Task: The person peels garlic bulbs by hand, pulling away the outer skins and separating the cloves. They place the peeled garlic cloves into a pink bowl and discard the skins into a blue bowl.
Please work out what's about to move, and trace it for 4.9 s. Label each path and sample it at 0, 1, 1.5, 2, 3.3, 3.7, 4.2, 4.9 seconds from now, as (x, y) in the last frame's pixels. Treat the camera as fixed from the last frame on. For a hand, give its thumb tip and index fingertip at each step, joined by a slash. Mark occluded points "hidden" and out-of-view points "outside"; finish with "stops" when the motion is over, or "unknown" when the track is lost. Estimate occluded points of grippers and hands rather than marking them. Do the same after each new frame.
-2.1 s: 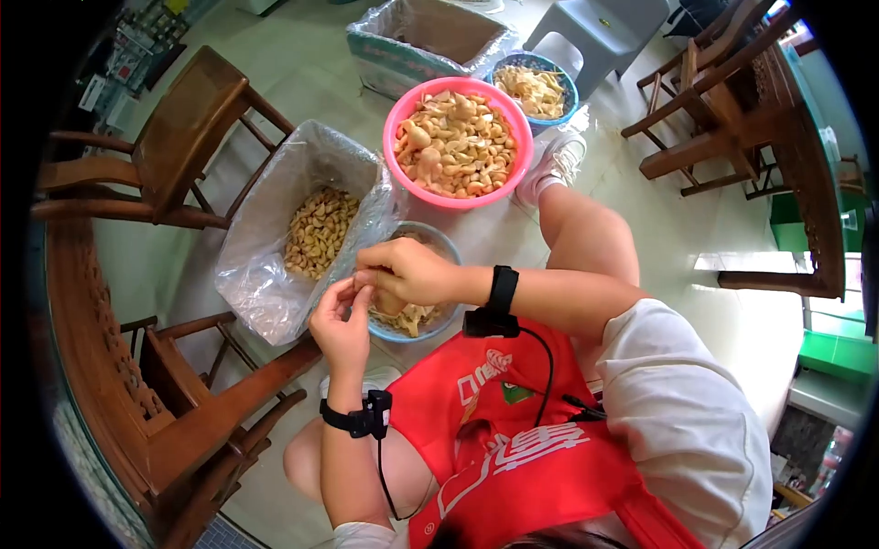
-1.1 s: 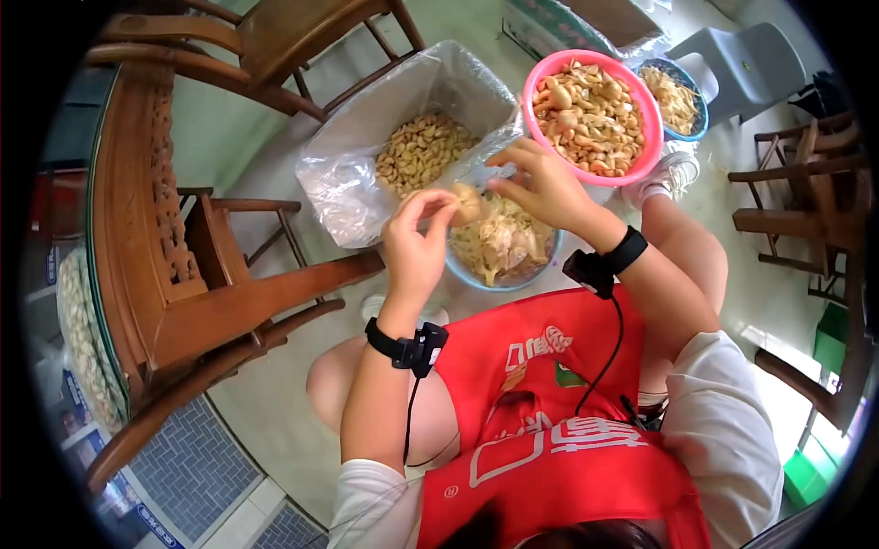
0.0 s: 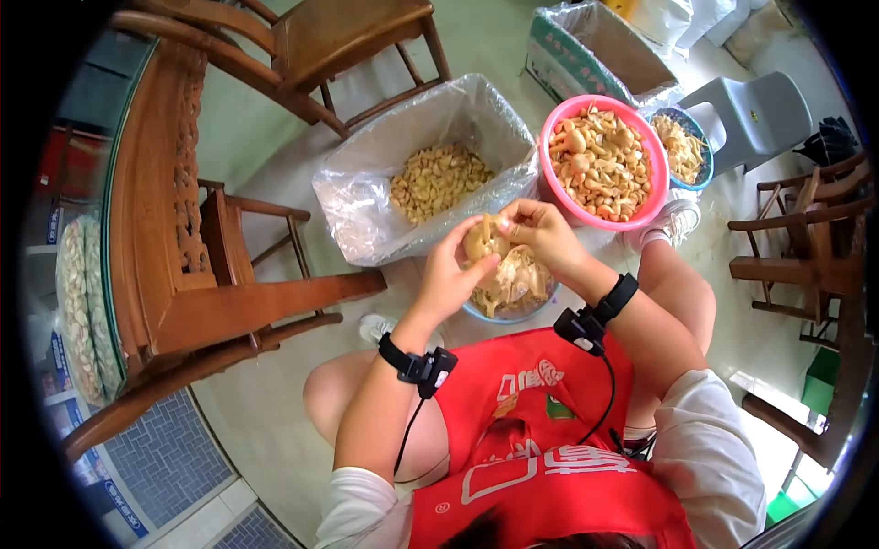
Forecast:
garlic bulb: (483, 243) (479, 255) (493, 255) (477, 241) (492, 243) (489, 235) (472, 247) (465, 241)
left hand: (497, 258)/(484, 219) (504, 267)/(487, 230) (513, 277)/(493, 229) (496, 253)/(477, 224) (499, 262)/(498, 222) (486, 238)/(481, 220) (491, 244)/(464, 243) (443, 215)/(464, 237)
right hand: (500, 222)/(497, 226) (488, 251)/(484, 239) (513, 196)/(515, 203) (497, 230)/(485, 206) (511, 205)/(512, 199) (482, 265)/(479, 217) (475, 267)/(472, 246) (480, 277)/(483, 273)

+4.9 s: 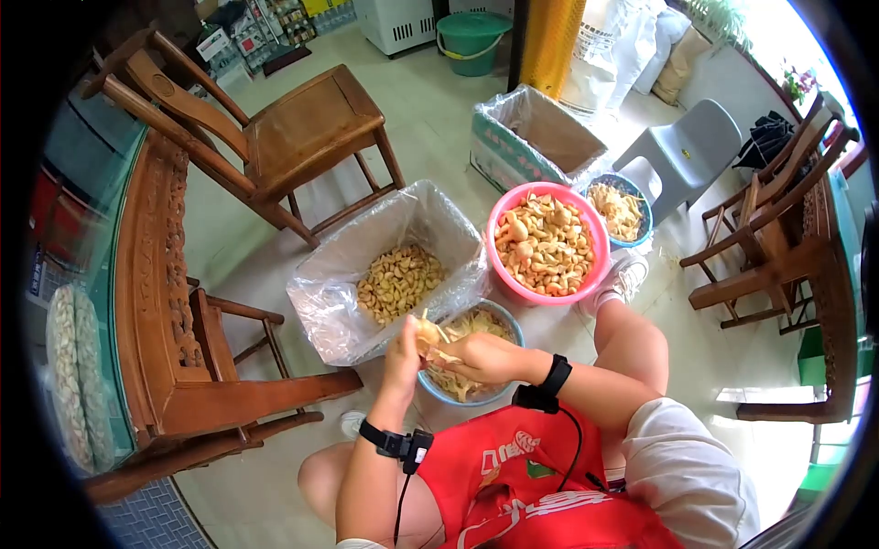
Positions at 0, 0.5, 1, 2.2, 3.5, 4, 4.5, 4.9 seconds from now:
garlic bulb: (427, 336) (427, 331) (431, 339) (422, 333) (413, 326) (393, 328) (414, 329) (396, 339)
left hand: (406, 317)/(427, 333) (448, 341)/(420, 315) (452, 344)/(427, 319) (429, 326)/(431, 325) (413, 327)/(421, 328) (393, 325)/(401, 325) (419, 327)/(420, 324) (403, 327)/(409, 329)
right hand: (443, 365)/(446, 361) (449, 329)/(452, 315) (443, 332)/(439, 331) (445, 321)/(446, 312) (437, 305)/(435, 294) (437, 338)/(436, 328) (429, 330)/(422, 316) (438, 333)/(449, 322)

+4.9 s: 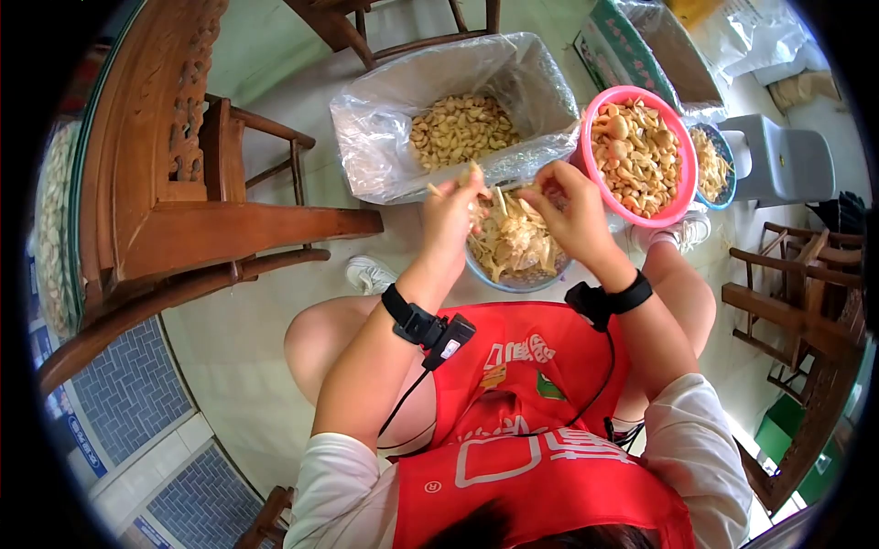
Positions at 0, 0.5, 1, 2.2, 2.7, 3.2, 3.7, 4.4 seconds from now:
garlic bulb: (466, 187) (484, 194) (466, 195) (513, 195) (553, 171) (552, 193) (546, 199) (516, 235)
left hand: (481, 175)/(484, 180) (505, 192)/(501, 191) (485, 179)/(481, 188) (521, 204)/(515, 182) (479, 162)/(493, 172) (508, 179)/(512, 177) (504, 181)/(509, 186) (492, 173)/(486, 182)
right hand: (524, 197)/(541, 189) (512, 194)/(506, 174) (528, 215)/(536, 214) (520, 189)/(519, 189) (565, 170)/(551, 159) (520, 186)/(523, 182) (519, 195)/(523, 185) (490, 248)/(493, 233)

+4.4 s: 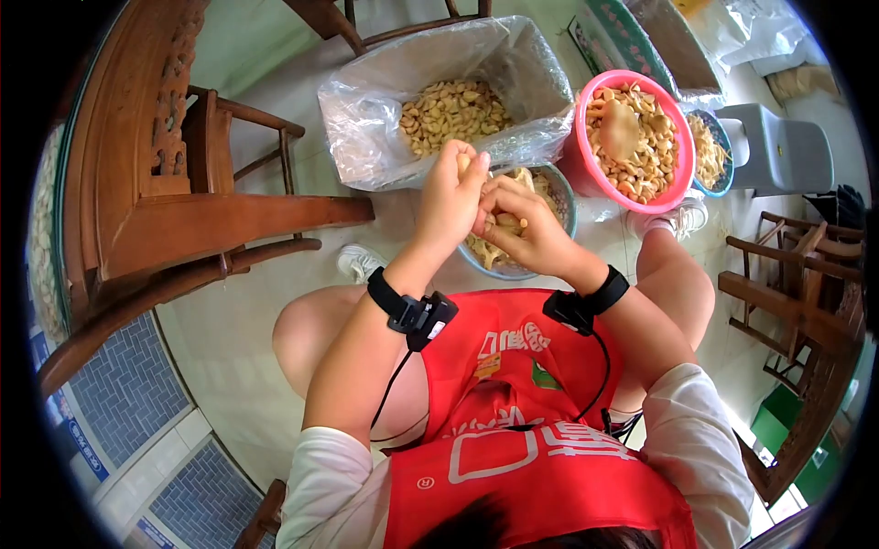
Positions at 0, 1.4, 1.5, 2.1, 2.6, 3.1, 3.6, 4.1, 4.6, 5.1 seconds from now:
garlic bulb: (508, 220) (543, 173) (535, 175) (513, 154) (529, 165) (535, 166) (503, 166) (509, 178) (495, 167) (489, 191)
left hand: (482, 155)/(477, 166) (533, 222)/(516, 173) (535, 193)/(513, 159) (509, 159)/(513, 138) (524, 169)/(532, 154) (532, 166)/(540, 155) (520, 164)/(517, 171) (519, 188)/(514, 167) (510, 167)/(512, 153) (510, 184)/(507, 189)
right hand: (481, 234)/(484, 218) (577, 123)/(519, 129) (570, 125)/(510, 132) (563, 128)/(542, 159) (579, 128)/(558, 157) (582, 128)/(567, 153) (567, 132)/(555, 154) (518, 186)/(519, 172) (558, 136)/(537, 158) (518, 181)/(520, 195)

